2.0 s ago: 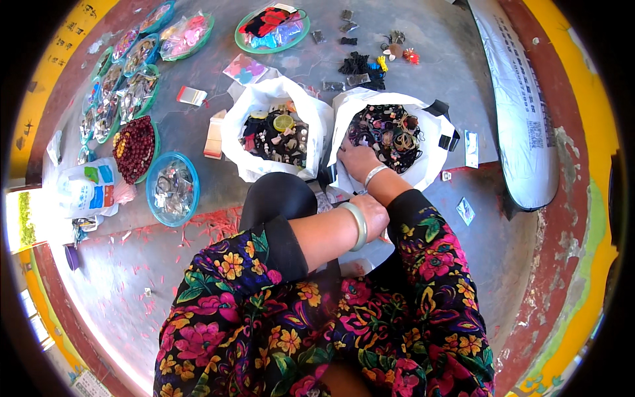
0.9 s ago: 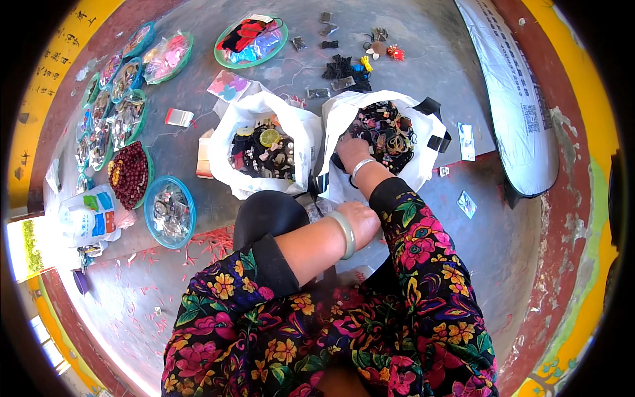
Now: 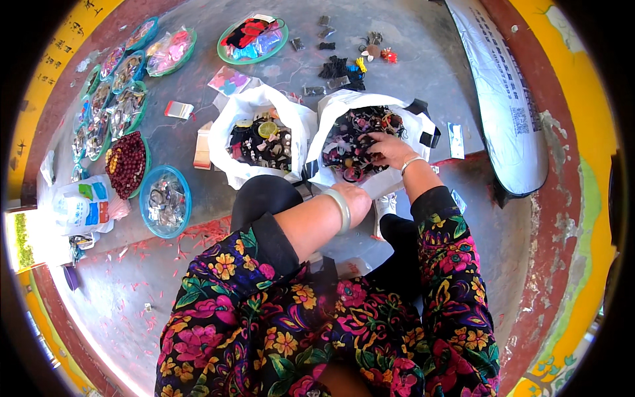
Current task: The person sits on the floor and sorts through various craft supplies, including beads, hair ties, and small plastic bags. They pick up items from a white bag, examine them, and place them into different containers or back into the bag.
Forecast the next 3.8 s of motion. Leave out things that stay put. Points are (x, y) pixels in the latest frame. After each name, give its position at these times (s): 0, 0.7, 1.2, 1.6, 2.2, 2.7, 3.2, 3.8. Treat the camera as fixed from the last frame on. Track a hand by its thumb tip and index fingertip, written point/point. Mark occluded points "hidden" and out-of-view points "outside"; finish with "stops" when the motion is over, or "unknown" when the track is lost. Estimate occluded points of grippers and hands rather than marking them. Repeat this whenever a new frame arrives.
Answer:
small beaded hair tie: hidden hidden hidden hidden (399, 132) (379, 154) hidden hidden
left hand: (354, 210)/(353, 212) (352, 219)/(352, 220) (354, 217)/(353, 218) (351, 216)/(351, 216) (346, 217)/(348, 214) (339, 213)/(341, 212) (333, 221)/(340, 215) (348, 163)/(344, 156)
right hand: (368, 151)/(361, 136) (351, 148)/(345, 144) (347, 163)/(343, 152) (371, 137)/(358, 122) (395, 145)/(386, 124) (384, 163)/(372, 139) (388, 187)/(373, 173) (367, 193)/(366, 192)

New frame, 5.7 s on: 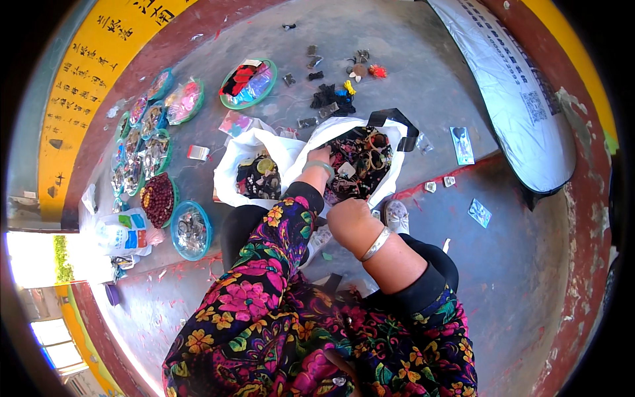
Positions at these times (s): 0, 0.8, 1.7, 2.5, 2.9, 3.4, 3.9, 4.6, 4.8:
white bag with black handles, full of hair ties: (357, 161) (358, 157) (351, 165) (358, 167) (356, 165) (346, 173) (346, 173) (348, 169) (352, 168)
black hair ties with ornaments: hidden hidden hidden (352, 166) (315, 148) (290, 142) (342, 147) hidden hidden
left hand: (330, 146)/(327, 142) (358, 176)/(362, 169) (357, 196)/(359, 192) (347, 155)/(353, 150) (318, 134)/(327, 141) (283, 118)/(306, 136) (334, 138)/(349, 139) (247, 161)/(240, 151) (273, 135)/(272, 136)
right hand: (339, 225)/(338, 222) (343, 219)/(346, 218) (383, 222)/(383, 222) (374, 219)/(375, 220) (368, 213)/(369, 208) (343, 178)/(340, 153) (358, 161)/(359, 138) (396, 203)/(388, 199) (395, 197)/(394, 198)

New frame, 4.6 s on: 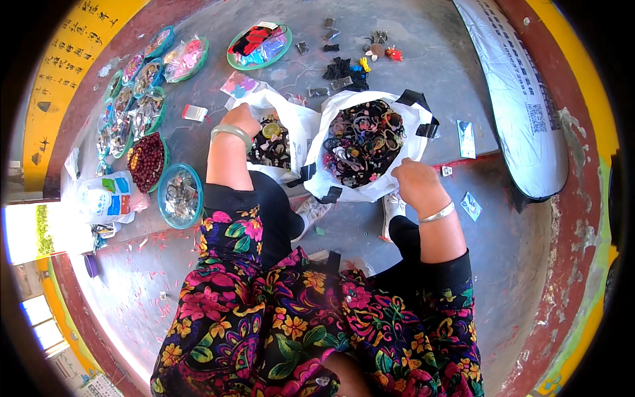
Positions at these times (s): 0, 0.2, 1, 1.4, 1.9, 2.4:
left hand: (256, 123)/(248, 111) (295, 97)/(292, 98) (377, 168)/(382, 158) (356, 135)/(350, 128) (346, 127)/(361, 110) (330, 129)/(350, 108)
right hand: (408, 183)/(400, 179) (407, 178)/(406, 178) (405, 180)/(405, 178) (405, 179)/(404, 177) (402, 178)/(401, 177) (396, 176)/(395, 176)

